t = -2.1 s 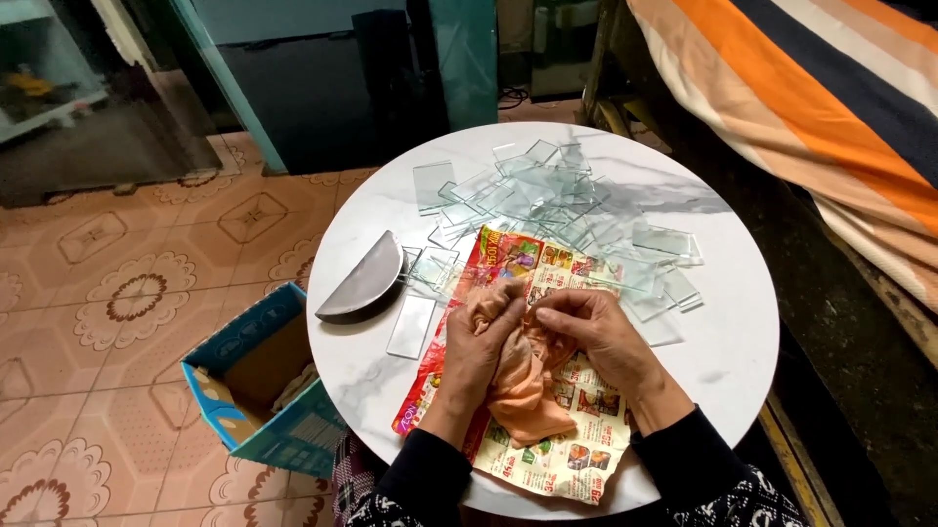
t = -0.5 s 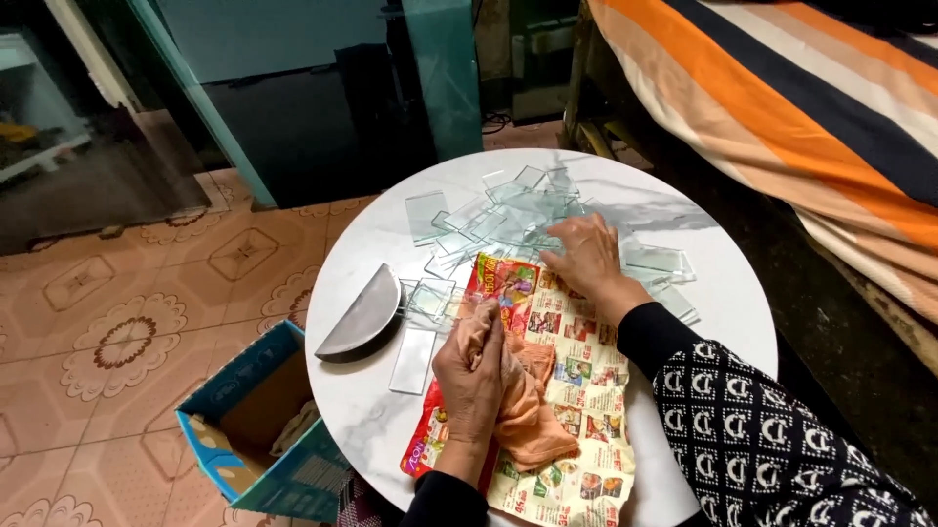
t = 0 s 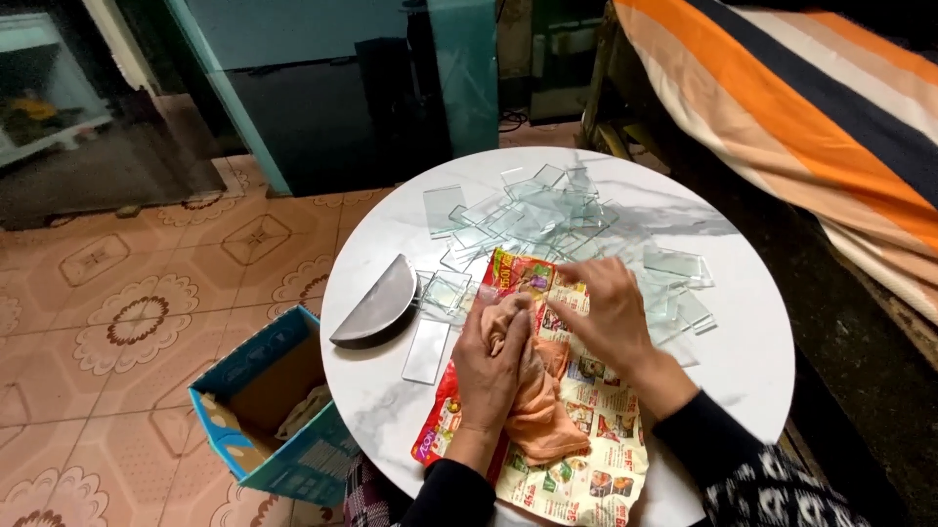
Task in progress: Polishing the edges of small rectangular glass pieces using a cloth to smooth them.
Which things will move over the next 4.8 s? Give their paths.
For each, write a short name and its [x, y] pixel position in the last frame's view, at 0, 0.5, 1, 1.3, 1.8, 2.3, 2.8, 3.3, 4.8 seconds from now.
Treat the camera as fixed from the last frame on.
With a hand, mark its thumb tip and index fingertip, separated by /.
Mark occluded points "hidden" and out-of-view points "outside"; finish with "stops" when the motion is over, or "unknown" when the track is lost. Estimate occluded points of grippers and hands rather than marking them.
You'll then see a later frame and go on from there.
small rectangular glass piece: [551, 290] [534, 325] [543, 327] [549, 324] [550, 323] [548, 319] [549, 318] [545, 330] hidden
left hand: [532, 314]/[514, 303] [536, 327]/[516, 335] [556, 328]/[539, 322] [557, 331]/[536, 349] [558, 334]/[545, 353] [542, 325]/[534, 346] [551, 323]/[541, 358] [557, 348]/[540, 320] [521, 326]/[508, 302]
right hand: [546, 295]/[558, 272] [537, 348]/[543, 315] [553, 334]/[542, 337] [556, 329]/[548, 340] [557, 326]/[549, 336] [560, 334]/[558, 310] [561, 334]/[560, 313] [562, 339]/[550, 327] [541, 236]/[549, 224]

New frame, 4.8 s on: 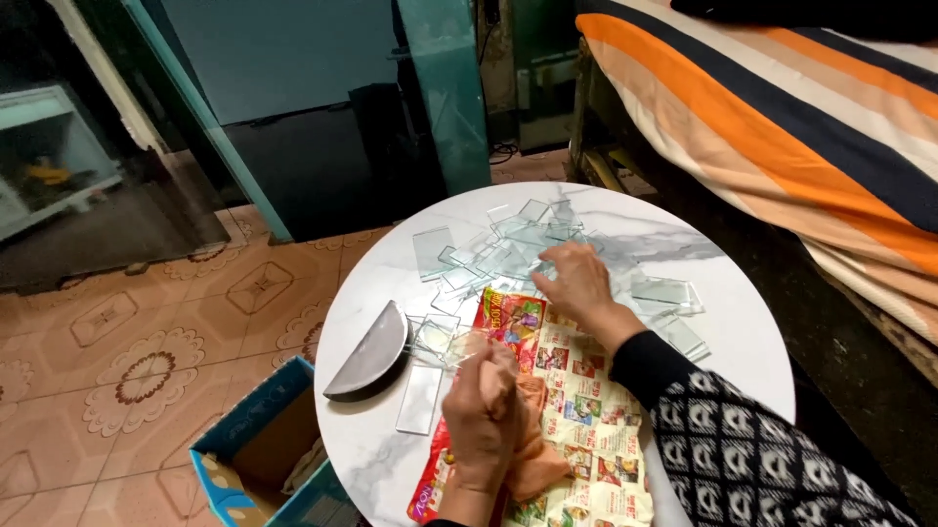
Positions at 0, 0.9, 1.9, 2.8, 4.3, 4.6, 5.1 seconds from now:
peach cloth: [529, 430] [527, 431] [556, 461] [554, 469] [540, 438] [534, 431] [532, 433]
small rectangular glass piece: [531, 269] [526, 288] [558, 381] [557, 367] [559, 363] [540, 369] [530, 381]
left hand: [517, 372]/[502, 348] [520, 367]/[492, 338] [561, 398]/[529, 407] [578, 401]/[555, 401] [557, 383]/[552, 378] [523, 362]/[526, 354] [511, 360]/[517, 352]
right hand: [534, 274]/[542, 261] [533, 279]/[541, 306] [562, 380]/[555, 375] [570, 365]/[564, 342] [571, 368]/[560, 358] [563, 388]/[561, 383] [547, 405]/[547, 410]

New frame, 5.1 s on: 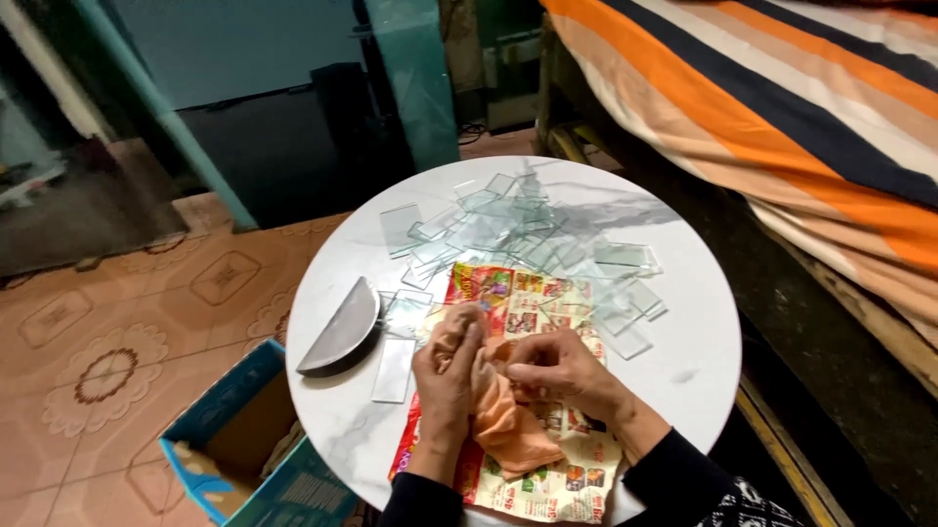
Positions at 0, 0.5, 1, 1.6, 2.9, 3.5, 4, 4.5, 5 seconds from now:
peach cloth: [498, 401] [508, 405] [517, 414] [525, 411] [523, 415] [532, 420] [522, 414] [527, 425] [523, 426]
small rectangular glass piece: [495, 351] [509, 332] [513, 330] [528, 322] [514, 329] [527, 334] [514, 327] [524, 347] [519, 345]
left hand: [476, 332]/[482, 325] [500, 337]/[501, 327] [518, 339]/[503, 324] [511, 345]/[518, 333] [511, 337]/[512, 329] [525, 339]/[525, 326] [514, 342]/[512, 326] [509, 349]/[516, 336] [507, 342]/[515, 333]
right hand: [512, 373]/[512, 379] [525, 345]/[519, 344] [537, 336]/[522, 321] [540, 329]/[535, 306] [533, 344]/[522, 321] [532, 346]/[519, 325] [532, 338]/[511, 324] [533, 335]/[507, 348] [529, 335]/[500, 345]

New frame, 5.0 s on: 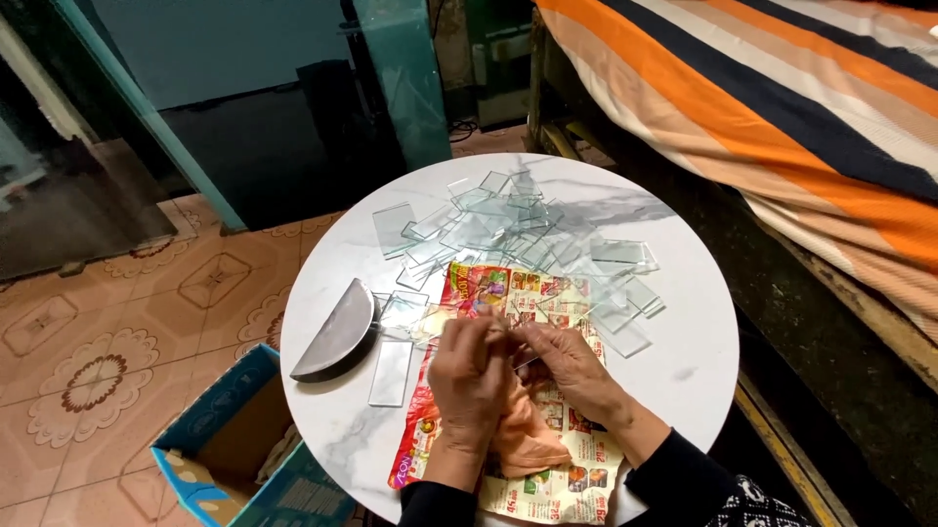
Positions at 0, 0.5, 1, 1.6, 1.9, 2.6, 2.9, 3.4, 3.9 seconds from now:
small rectangular glass piece: [516, 343] [523, 342] [529, 339] [534, 337] [537, 336] [523, 347] [528, 344] [520, 343] [552, 311]
left hand: [505, 340]/[513, 331] [526, 346]/[524, 326] [530, 349]/[528, 333] [525, 349]/[532, 333] [522, 343]/[527, 334] [506, 333]/[512, 322] [508, 337]/[510, 322] [496, 337]/[498, 324] [528, 369]/[527, 356]
right hand: [526, 333]/[497, 343] [533, 327]/[503, 337] [536, 324]/[508, 335] [546, 315]/[523, 338] [546, 314]/[515, 328] [534, 334]/[510, 342] [536, 333]/[515, 344] [547, 320]/[523, 331] [565, 305]/[548, 305]

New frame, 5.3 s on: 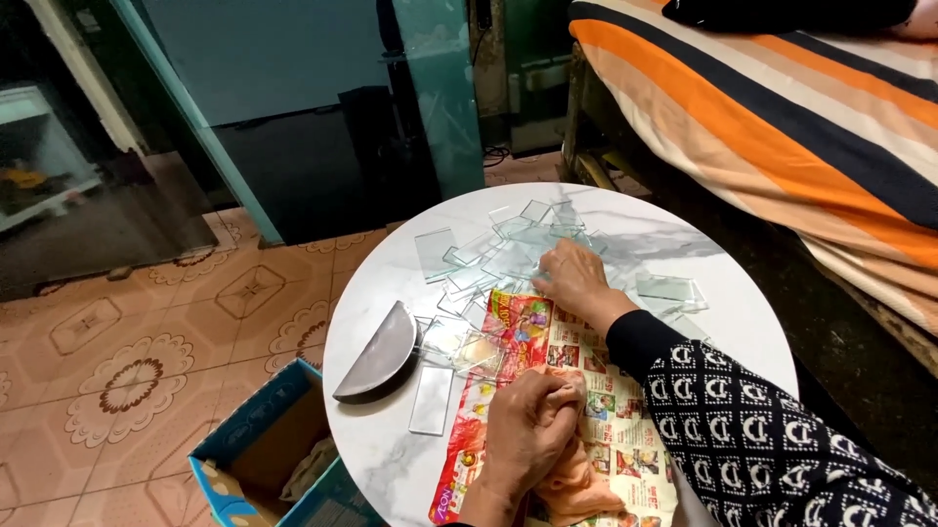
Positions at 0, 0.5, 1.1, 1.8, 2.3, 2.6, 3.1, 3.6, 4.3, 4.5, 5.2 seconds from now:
peach cloth: [572, 461] [567, 447] [566, 453] [571, 464] [570, 457] [579, 476] [585, 474] [565, 456] [547, 444] [572, 465] [560, 461]
small rectangular glass piece: hidden hidden [526, 261] [557, 373] [563, 380] [567, 373] [571, 371] [566, 372] [525, 358] [537, 353] [547, 366]
left hand: [572, 403]/[569, 400] [572, 403]/[571, 400] [571, 401]/[569, 396] [553, 383]/[552, 369] [556, 384]/[564, 375] [566, 394]/[576, 383] [570, 381]/[568, 364] [541, 373]/[532, 352] [505, 364]/[502, 350] [541, 373]/[550, 373] [542, 369]/[541, 354]
right hand: [536, 279]/[546, 271] [528, 253]/[528, 240] [528, 273]/[537, 257] [568, 367]/[550, 369] [573, 363]/[556, 364] [577, 361]/[561, 359] [576, 365]/[559, 367] [582, 356]/[560, 363] [545, 410]/[531, 366] [550, 394]/[534, 360] [565, 378]/[542, 362]

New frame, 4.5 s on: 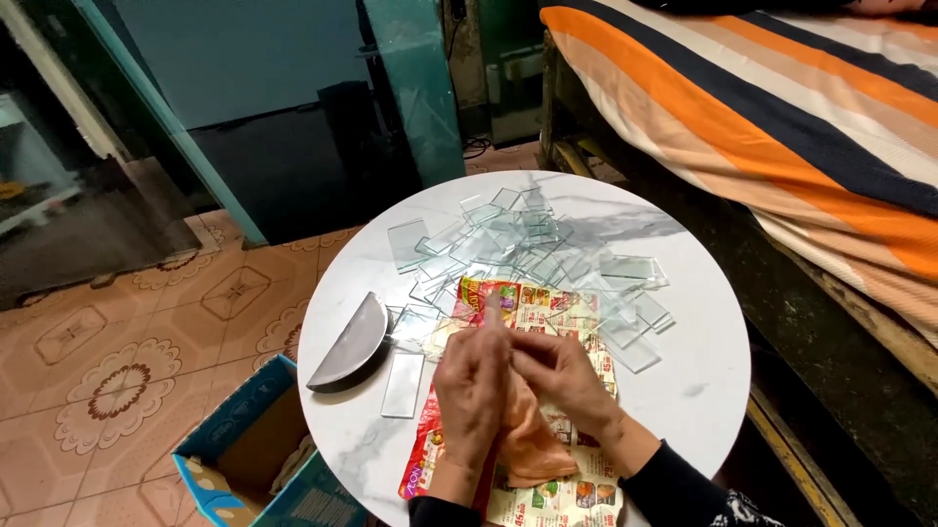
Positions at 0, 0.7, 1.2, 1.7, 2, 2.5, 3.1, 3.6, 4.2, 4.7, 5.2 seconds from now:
peach cloth: [528, 427] [519, 425] [535, 436] [543, 439] [547, 441] [507, 406] [512, 414] [515, 416] [542, 434] stops
small rectangular glass piece: [497, 325] [508, 338] [523, 335] [520, 329] [514, 329] [497, 335] [503, 338] [497, 344] [490, 320] [602, 309] hidden
left hand: [497, 342]/[508, 344] [501, 340]/[500, 326] [522, 350]/[526, 327] [522, 350]/[529, 328] [531, 352]/[539, 341] [470, 335]/[465, 326] [486, 343]/[482, 336] [483, 343]/[492, 333] [554, 398]/[552, 395] [553, 393]/[550, 388] [550, 390]/[549, 381]
right hand: [511, 364]/[496, 333] [526, 349]/[505, 335] [538, 335]/[519, 326] [537, 340]/[517, 333] [541, 339]/[521, 334] [521, 359]/[510, 362] [523, 353]/[516, 360] [523, 357]/[515, 363] [504, 329]/[507, 343] [614, 323]/[611, 337] [550, 276]/[559, 270]

